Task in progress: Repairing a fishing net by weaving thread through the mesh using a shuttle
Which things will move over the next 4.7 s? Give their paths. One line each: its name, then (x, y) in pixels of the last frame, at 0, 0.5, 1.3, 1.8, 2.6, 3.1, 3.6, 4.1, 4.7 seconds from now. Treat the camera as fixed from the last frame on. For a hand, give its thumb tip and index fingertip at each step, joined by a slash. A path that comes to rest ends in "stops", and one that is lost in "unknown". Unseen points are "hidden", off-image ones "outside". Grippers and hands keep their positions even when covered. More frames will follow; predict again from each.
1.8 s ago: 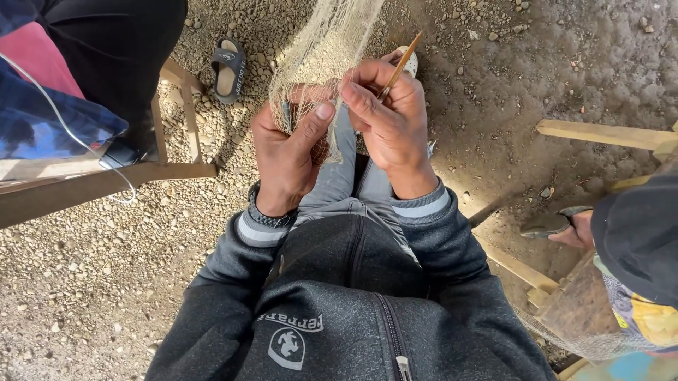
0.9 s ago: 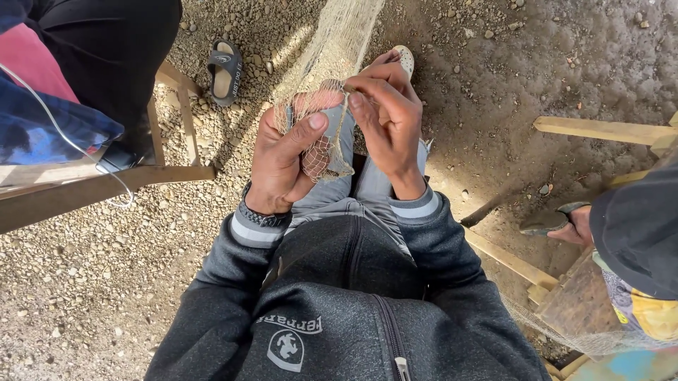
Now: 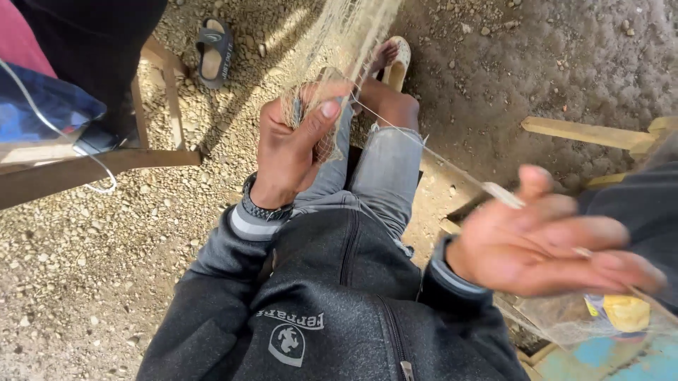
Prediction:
beige fishing net: (334, 61) (375, 70) (368, 46) (367, 48) (344, 50) (352, 59) (373, 72) (396, 75) (379, 64)
wooden netting shuttle: (567, 239) hidden hidden (428, 114) (402, 168) (395, 197) (386, 232) (375, 273) (414, 105)
left hand: (339, 105)/(349, 91) (373, 105)/(384, 103) (363, 86)/(370, 104) (368, 86)/(369, 99) (336, 98)/(331, 88) (337, 97)/(347, 92) (349, 105)/(342, 125) (398, 154)/(361, 153) (373, 123)/(373, 123)
right hand: (604, 295)/(634, 267) (427, 197)/(410, 181) (407, 118)/(397, 109) (404, 123)/(400, 75) (377, 160)/(367, 142) (372, 174)/(365, 159) (372, 189)/(366, 177) (379, 263)/(370, 207) (431, 104)/(434, 95)

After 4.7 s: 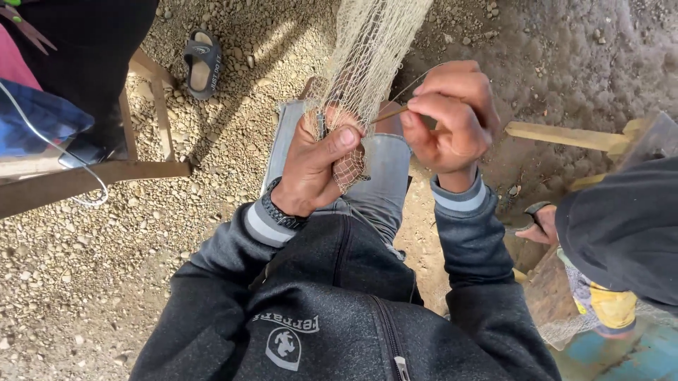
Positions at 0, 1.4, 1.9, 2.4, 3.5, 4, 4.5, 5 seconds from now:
beige fishing net: (360, 76) (373, 82) (353, 85) (354, 75) (371, 69) (349, 76) (351, 72) (352, 66)
wooden netting shuttle: (394, 113) (389, 234) (384, 124) hidden (366, 221) (395, 97) (386, 116) hidden
left hand: (356, 131)/(356, 131) (369, 137)/(373, 132) (342, 120)/(345, 123) (354, 137)/(349, 127) (379, 116)/(359, 138) (350, 115)/(355, 114) (362, 119)/(366, 115) (362, 111)/(365, 102)
right hand: (410, 112)/(413, 103) (385, 208)/(372, 193) (390, 122)/(397, 108) (346, 161)/(349, 126) (377, 243)/(360, 197) (401, 94)/(406, 89) (404, 107)/(386, 103) (523, 16)/(507, 21)

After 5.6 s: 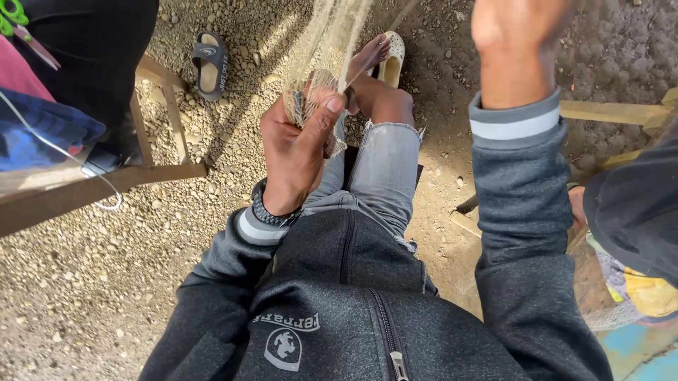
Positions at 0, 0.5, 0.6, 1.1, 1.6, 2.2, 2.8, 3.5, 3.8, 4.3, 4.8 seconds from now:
beige fishing net: (326, 61) (306, 62) (300, 68) (321, 89) (315, 86) (316, 83) (320, 80) (316, 80) stops
wooden netting shuttle: hidden (531, 8) (464, 99) (335, 253) (351, 132) (350, 134) (351, 132) (347, 136) (345, 121) (347, 221) (511, 266)
left hand: (339, 104)/(340, 92) (312, 112)/(311, 116) (309, 116)/(309, 113) (326, 165)/(317, 154) (307, 128)/(315, 134) (322, 141)/(322, 135) (317, 135)/(321, 138) (309, 126)/(319, 140) (305, 121)/(316, 140) (308, 114)/(317, 128) (331, 133)/(317, 137)
right hand: outside (519, 16)/(495, 29) (464, 111)/(451, 117) (351, 254)/(325, 229) (353, 127)/(350, 122) (350, 135)/(348, 131) (356, 132)/(351, 129) (351, 135)/(346, 133) (355, 121)/(346, 106) (335, 223)/(342, 194) (514, 274)/(502, 256)

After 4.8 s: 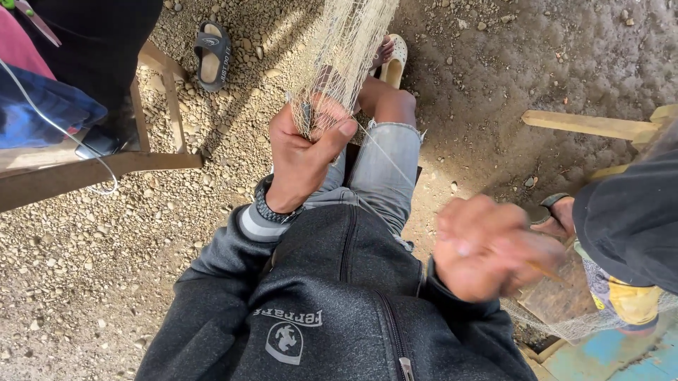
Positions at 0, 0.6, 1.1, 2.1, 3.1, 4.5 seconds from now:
beige fishing net: (339, 64) (326, 58) (306, 45) (333, 54) (327, 57) (362, 65)
wooden netting shuttle: (524, 259) (552, 159) (377, 49) (395, 94) (366, 89) hidden
left hand: (350, 121)/(335, 124) (332, 91)/(329, 84) (306, 94)/(308, 91) (335, 102)/(336, 102) (328, 107)/(338, 94) (357, 102)/(363, 97)
right hand: (527, 267)/(516, 248) (568, 158)/(561, 142) (368, 71)/(341, 55) (362, 98)/(356, 83) (367, 87)/(358, 86) (434, 175)/(427, 158)

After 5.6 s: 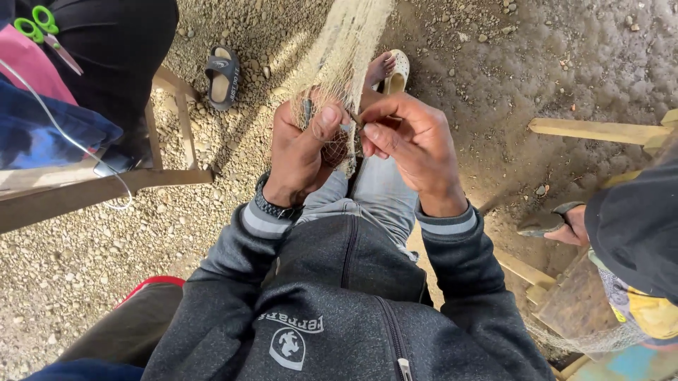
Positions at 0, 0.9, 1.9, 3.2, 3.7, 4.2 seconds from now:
beige fishing net: (338, 70) (355, 47) (353, 67) (359, 90) (356, 71) (355, 74)
wooden netting shuttle: (358, 121) (431, 174) hidden hidden hidden hidden
left hand: (356, 101)/(364, 119) (374, 100)/(346, 82) (347, 108)/(352, 102) (347, 121)/(357, 131) (362, 133)/(360, 121) (361, 128)/(358, 127)
right hand: (366, 129)/(364, 118) (458, 238)/(452, 214) (382, 162)/(374, 151) (368, 181)/(364, 170) (424, 219)/(388, 182) (423, 112)/(420, 94)

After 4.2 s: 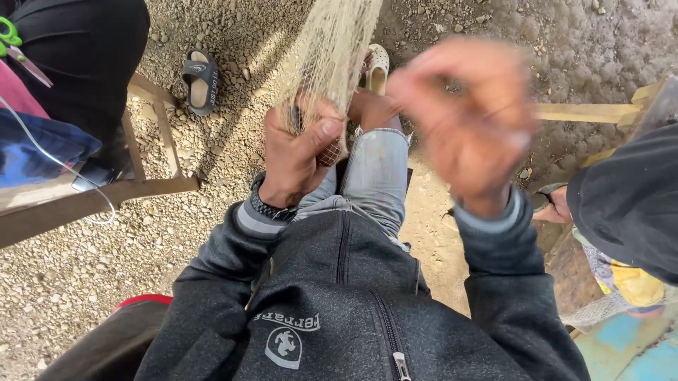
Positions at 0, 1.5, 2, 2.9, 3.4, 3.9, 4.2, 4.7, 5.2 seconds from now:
beige fishing net: (329, 66) (340, 60) (345, 73) (300, 72) (291, 61) (311, 63) (284, 60) (300, 50) (316, 51)
wooden netting shuttle: hidden (503, 126) (379, 194) (339, 104) (404, 133) (528, 103) hidden hidden hidden
left hand: (340, 120)/(337, 120) (361, 122)/(355, 112) (351, 130)/(352, 127) (300, 97)/(312, 101) (299, 98)/(295, 117) (326, 121)/(314, 115) (306, 100)/(296, 101) (315, 94)/(299, 93) (328, 93)/(335, 101)
right hand: (397, 99)/(393, 81) (524, 141)/(511, 114) (372, 184)/(366, 162) (355, 93)/(354, 90) (413, 138)/(406, 139) (533, 100)/(519, 101) (413, 144)/(396, 133) (397, 145)/(385, 132) (384, 109)/(353, 91)

